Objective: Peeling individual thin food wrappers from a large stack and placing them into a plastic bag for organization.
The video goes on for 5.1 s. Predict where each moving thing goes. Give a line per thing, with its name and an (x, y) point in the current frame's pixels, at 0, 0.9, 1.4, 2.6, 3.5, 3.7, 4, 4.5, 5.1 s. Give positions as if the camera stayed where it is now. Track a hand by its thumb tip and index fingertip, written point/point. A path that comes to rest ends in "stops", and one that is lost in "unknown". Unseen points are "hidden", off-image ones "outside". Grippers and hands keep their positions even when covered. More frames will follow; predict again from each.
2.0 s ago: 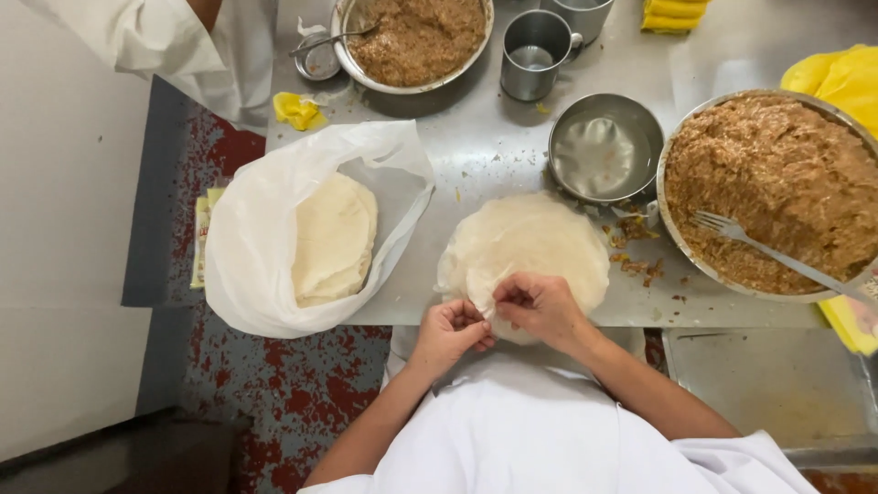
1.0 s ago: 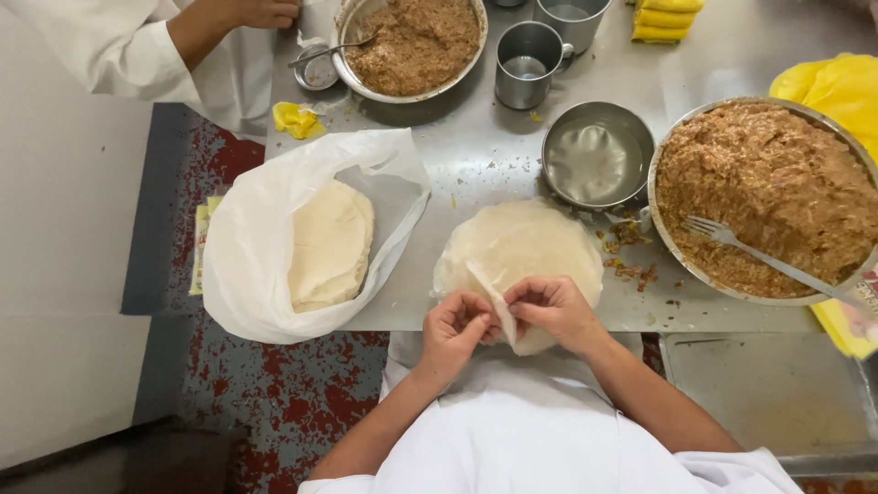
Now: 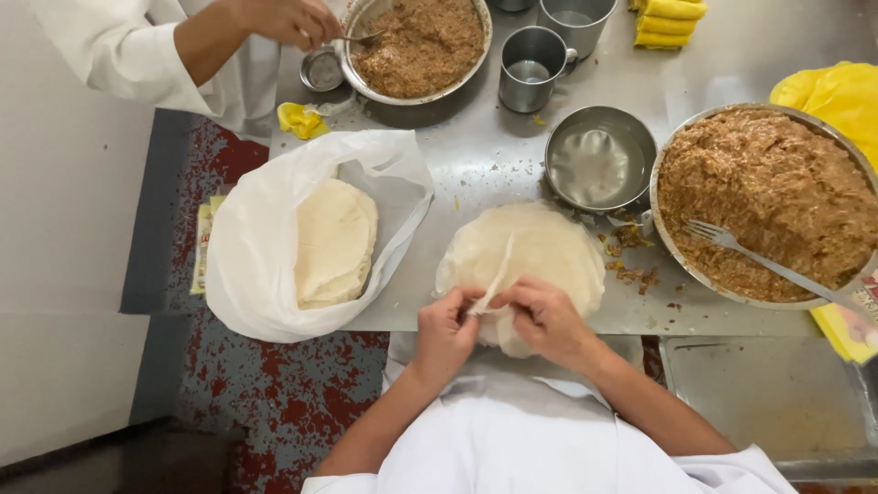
thin round pale wrapper: (499, 299) (509, 294) (508, 312) (525, 342) hidden hidden hidden hidden hidden
small stack of round pale wrappers: hidden hidden hidden hidden (397, 255) (424, 271) (478, 272) (483, 267) (458, 293)
left hand: (474, 314)/(483, 296) (477, 285)/(486, 275) (480, 292)/(486, 278) (505, 348)/(527, 326) (329, 292)/(341, 288) (355, 272)/(357, 259) (422, 282)/(429, 282) (458, 305)/(457, 304) (397, 296)/(405, 273)
right hand: (517, 311)/(494, 305) (535, 288)/(525, 264) (521, 283)/(513, 276) (537, 348)/(511, 296) (418, 272)/(414, 186) (445, 232)/(443, 235) (501, 239)/(509, 216) (470, 308)/(479, 303) (557, 254)/(556, 241)

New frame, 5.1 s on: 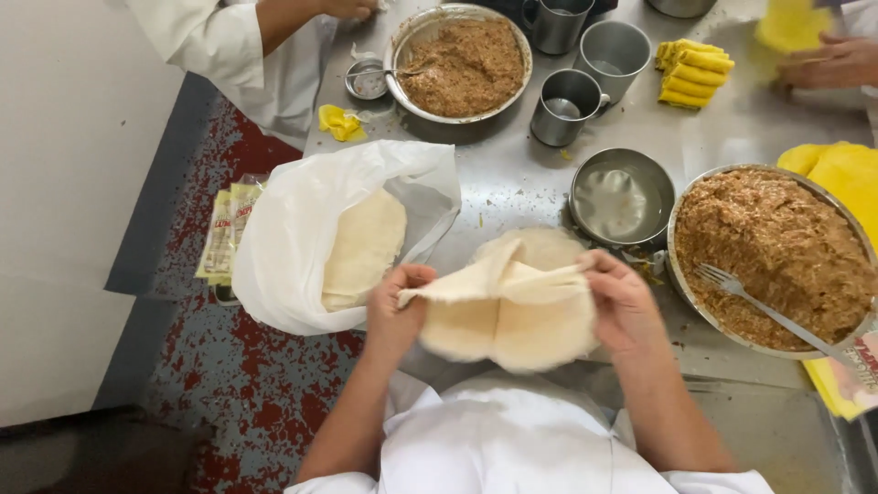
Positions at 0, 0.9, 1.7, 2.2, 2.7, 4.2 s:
small stack of round pale wrappers: (480, 305) (415, 236) stops
thin layered pale wrappers: hidden (551, 303) (552, 301) (528, 323) (526, 334) (446, 283)
left hand: (423, 299)/(434, 277) (481, 316)/(494, 313) (496, 331)/(502, 311) (488, 307)/(498, 297) (492, 296)/(499, 299) (436, 335)/(434, 330)
right hand: (582, 279)/(583, 267) (554, 382)/(552, 385) (529, 306)/(517, 296) (551, 305)/(545, 293) (560, 307)/(559, 300) (444, 312)/(437, 296)

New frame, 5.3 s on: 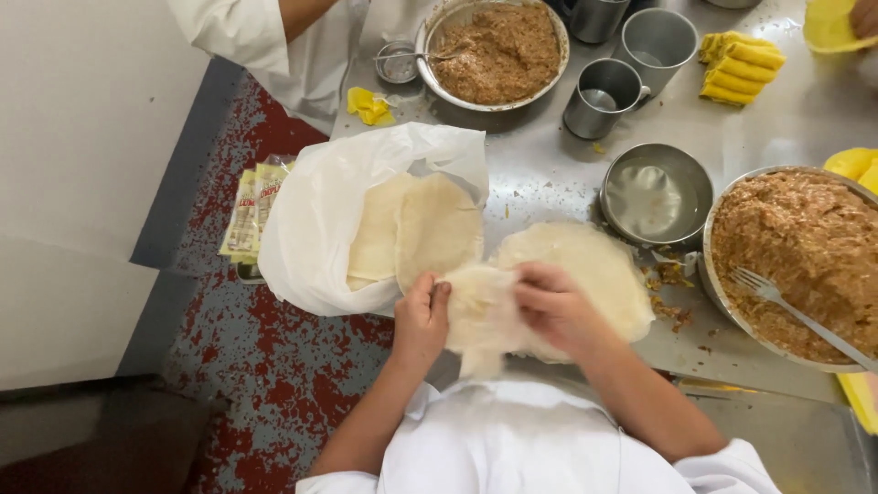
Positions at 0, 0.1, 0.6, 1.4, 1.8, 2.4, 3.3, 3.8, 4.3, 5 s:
small stack of round pale wrappers: (439, 226) (439, 226) (439, 226) (439, 226) (439, 226) (439, 226) (439, 226) (439, 226) (439, 226) (437, 266)
thin layered pale wrappers: (483, 313) (475, 282) (466, 282) (470, 276) (466, 282) (468, 298) (452, 319) (564, 341) (564, 290) hidden
thin round pale wrapper: hidden (590, 293) (645, 328) (578, 283) (578, 283) (578, 283) hidden hidden hidden hidden
thin round pale wrapper: hidden hidden hidden hidden hidden hidden (682, 309) (553, 269) hidden hidden
left hand: (439, 283)/(442, 290) (431, 269)/(429, 281) (418, 286)/(426, 277) (447, 326)/(448, 324) (435, 326)/(435, 324) (436, 307)/(436, 302) (408, 289)/(411, 297) (530, 329)/(549, 317) (406, 307)/(395, 295) (429, 316)/(421, 316)
right hand: (520, 291)/(518, 284) (658, 289)/(657, 267) (661, 311)/(661, 276) (455, 321)/(446, 311) (472, 302)/(464, 294) (486, 310)/(466, 299) (739, 313)/(730, 288) (592, 331)/(587, 289) (606, 205)/(626, 197) (480, 269)/(475, 261)

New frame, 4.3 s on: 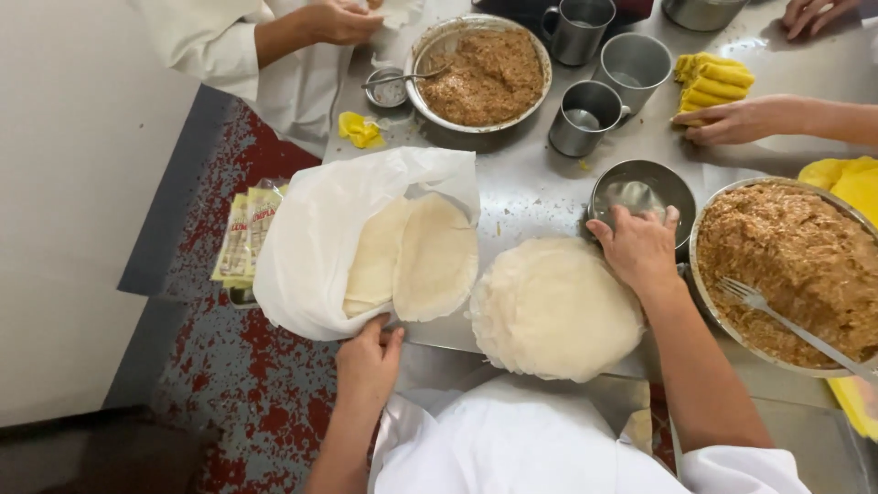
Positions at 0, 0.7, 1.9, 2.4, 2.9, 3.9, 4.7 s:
small stack of round pale wrappers: (435, 257) (430, 289) (443, 293) (448, 315) (448, 319) (417, 273) (445, 274)
thin round pale wrapper: hidden hidden hidden hidden hidden (691, 306) (520, 305)
left hand: (401, 329)/(389, 317) (424, 338)/(417, 338) (457, 338)/(453, 339) (452, 339)/(434, 332) (433, 325)/(428, 328) (392, 261)/(398, 238) (500, 348)/(484, 331)
right hand: (594, 221)/(613, 213) (474, 289)/(468, 281) (447, 326)/(441, 307) (441, 321)/(444, 316) (442, 322)/(443, 302) (710, 293)/(718, 277) (495, 326)/(493, 322)

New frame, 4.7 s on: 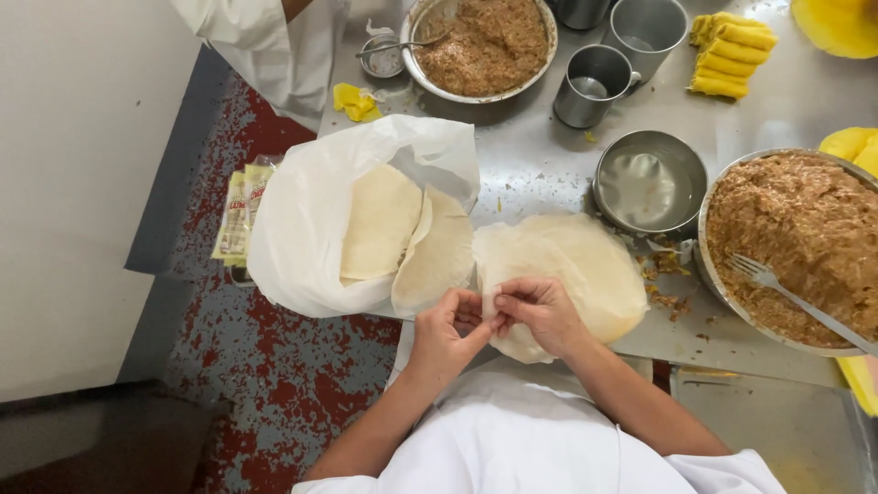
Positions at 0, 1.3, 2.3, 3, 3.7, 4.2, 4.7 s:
small stack of round pale wrappers: (436, 254) (436, 254) (436, 254) (447, 251) (554, 281) (540, 284) (538, 290)
thin round pale wrapper: (521, 281) (498, 302) (685, 301) (560, 286) hidden hidden hidden
left hand: (500, 324)/(484, 307) (469, 292)/(466, 291) (374, 263)/(377, 253) (427, 273)/(428, 264) (489, 301)/(492, 293) (510, 307)/(508, 305) (513, 309)/(499, 281)
right hand: (496, 303)/(493, 299) (512, 307)/(508, 285) (724, 273)/(724, 259) (620, 248)/(612, 221) (597, 269)/(606, 237) (513, 299)/(509, 288) (520, 309)/(509, 297)

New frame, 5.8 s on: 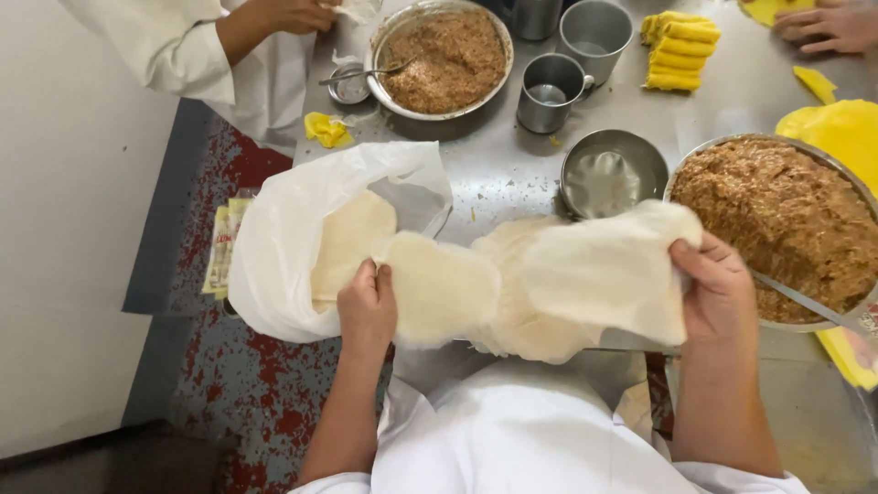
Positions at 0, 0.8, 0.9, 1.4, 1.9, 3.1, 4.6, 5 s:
small stack of round pale wrappers: (436, 288) (419, 273) (419, 273) (419, 273) (419, 273) (419, 273) (424, 277) (536, 308)
thin round pale wrapper: (610, 272) (538, 288) (539, 287) (530, 297) (529, 304) (513, 321) (535, 287) hidden
left hand: (383, 266)/(378, 293) (491, 317)/(488, 318) (494, 314)/(500, 320) (508, 343)/(501, 341) (503, 333)/(504, 333) (483, 302)/(490, 293) (404, 299)/(411, 287) (463, 301)/(474, 290)
right hand: (671, 252)/(669, 227) (506, 327)/(507, 316) (504, 327)/(507, 311) (511, 315)/(514, 300) (513, 327)/(515, 314) (539, 309)/(530, 291) (568, 260)/(558, 223) (568, 272)/(570, 239)

